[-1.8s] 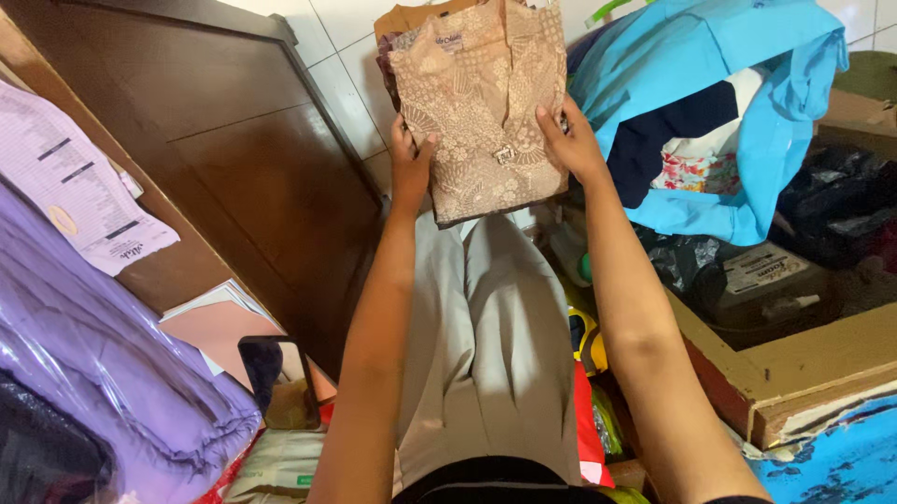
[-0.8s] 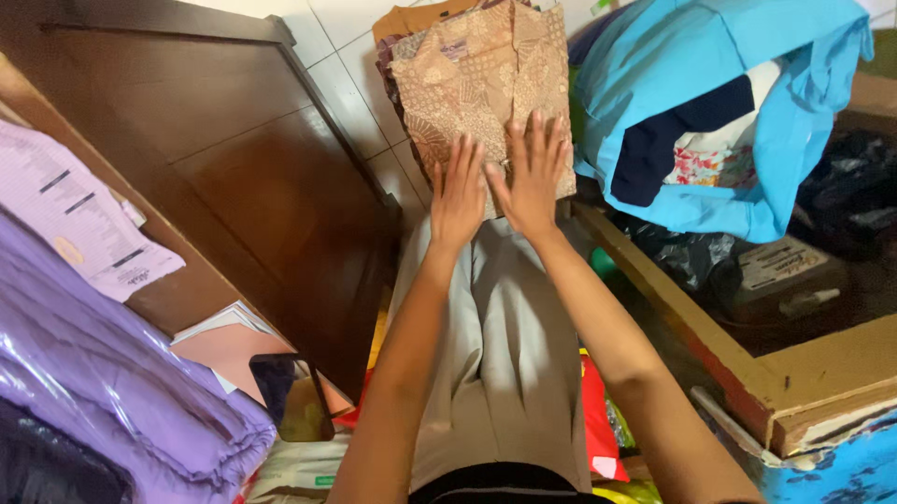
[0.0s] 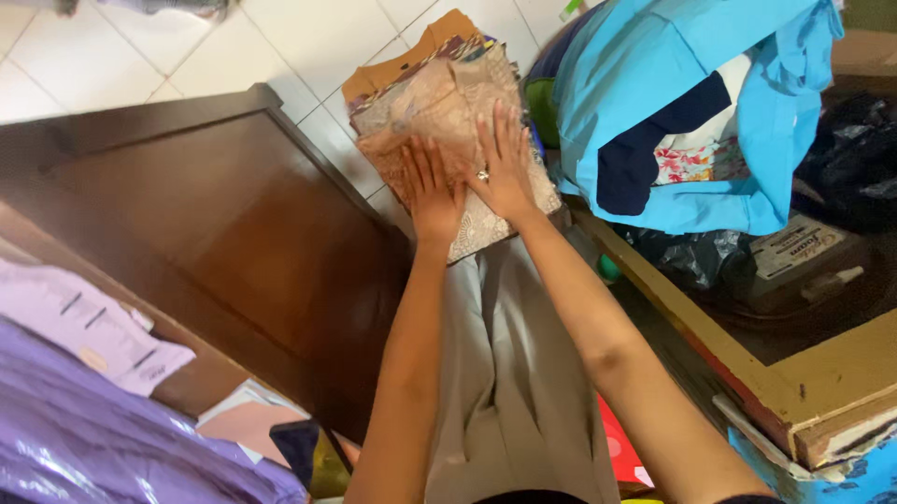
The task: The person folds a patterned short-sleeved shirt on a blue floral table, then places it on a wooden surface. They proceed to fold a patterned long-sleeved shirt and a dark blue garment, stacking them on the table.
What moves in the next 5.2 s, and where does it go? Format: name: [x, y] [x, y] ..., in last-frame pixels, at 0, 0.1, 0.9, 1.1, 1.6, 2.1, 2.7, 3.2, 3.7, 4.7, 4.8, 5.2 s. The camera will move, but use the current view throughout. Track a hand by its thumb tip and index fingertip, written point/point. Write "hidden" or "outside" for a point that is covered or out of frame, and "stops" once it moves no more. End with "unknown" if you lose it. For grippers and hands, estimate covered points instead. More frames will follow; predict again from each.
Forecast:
dark navy zippered garment: [645, 147] [645, 147] [645, 147] [645, 147] [664, 196] outside outside outside outside outside outside outside
left hand: [463, 175]/[432, 142] [464, 176]/[432, 142] [488, 216]/[464, 171] [602, 234]/[642, 196] [621, 248]/[660, 180] [691, 396]/[768, 337] outside outside outside outside outside outside
right hand: [458, 168]/[477, 109] [461, 169]/[482, 109] [570, 204]/[613, 182] [614, 230]/[707, 201] [708, 274]/[728, 260] outside outside outside outside outside outside outside

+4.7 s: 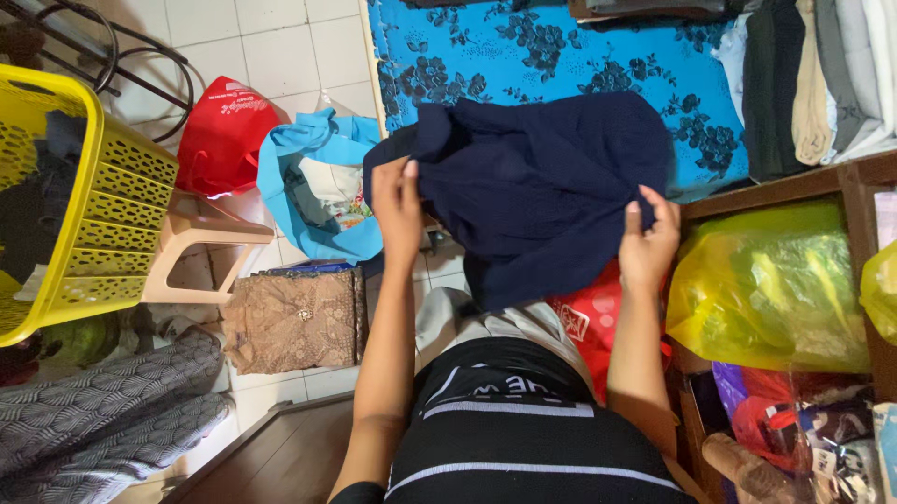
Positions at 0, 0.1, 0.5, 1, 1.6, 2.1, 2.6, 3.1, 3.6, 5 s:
dark navy zippered garment: [526, 189] [526, 195] [499, 184] [560, 224] [624, 238] [549, 196] [474, 181] [476, 187] [577, 180] [546, 220]
left hand: [413, 168]/[411, 160] [385, 179]/[388, 169] [458, 213]/[460, 201] [489, 254]/[452, 173] [455, 197]/[462, 169] [309, 152]/[316, 126] [348, 163]/[345, 160] [407, 131]/[413, 105] [458, 253]/[447, 250] [343, 203]/[356, 172]
right hand: [629, 206]/[636, 188] [644, 207]/[648, 189] [514, 264]/[565, 182] [633, 244]/[627, 232] [824, 229]/[860, 206] [770, 132]/[824, 97] [573, 184]/[588, 158] [526, 214]/[603, 130] [706, 76]/[724, 92] [713, 250]/[703, 240]

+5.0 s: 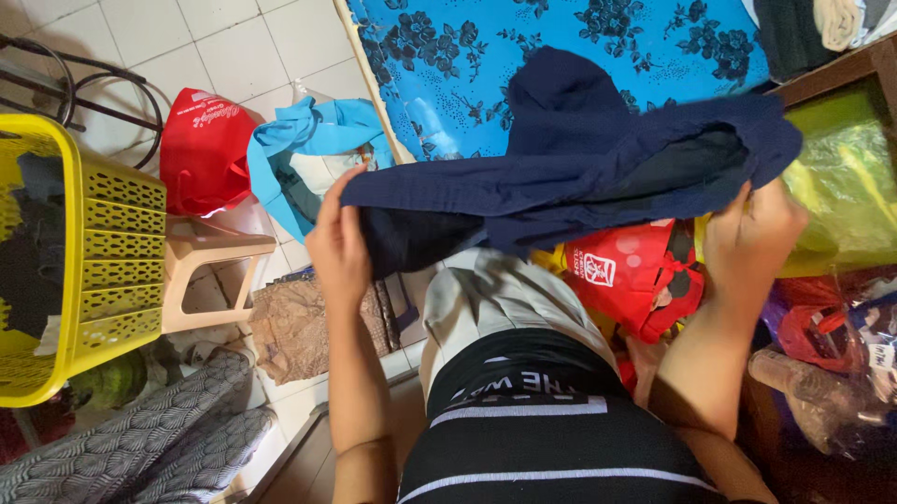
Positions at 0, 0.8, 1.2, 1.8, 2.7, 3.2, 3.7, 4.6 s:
dark navy zippered garment: [561, 175] [539, 74] [530, 49] [530, 49] [530, 49] [531, 53] [534, 46] [531, 37]
left hand: [345, 201]/[352, 166] [500, 94]/[457, 43] [507, 103]/[450, 51] [541, 136]/[475, 57] [541, 129]/[477, 55] stops
right hand: [748, 171]/[735, 163] [591, 57]/[590, 13] [546, 71]/[541, 30] [522, 126]/[514, 108] [565, 57]/[556, 34] [575, 53]/[563, 38] [592, 65]/[574, 39] outside

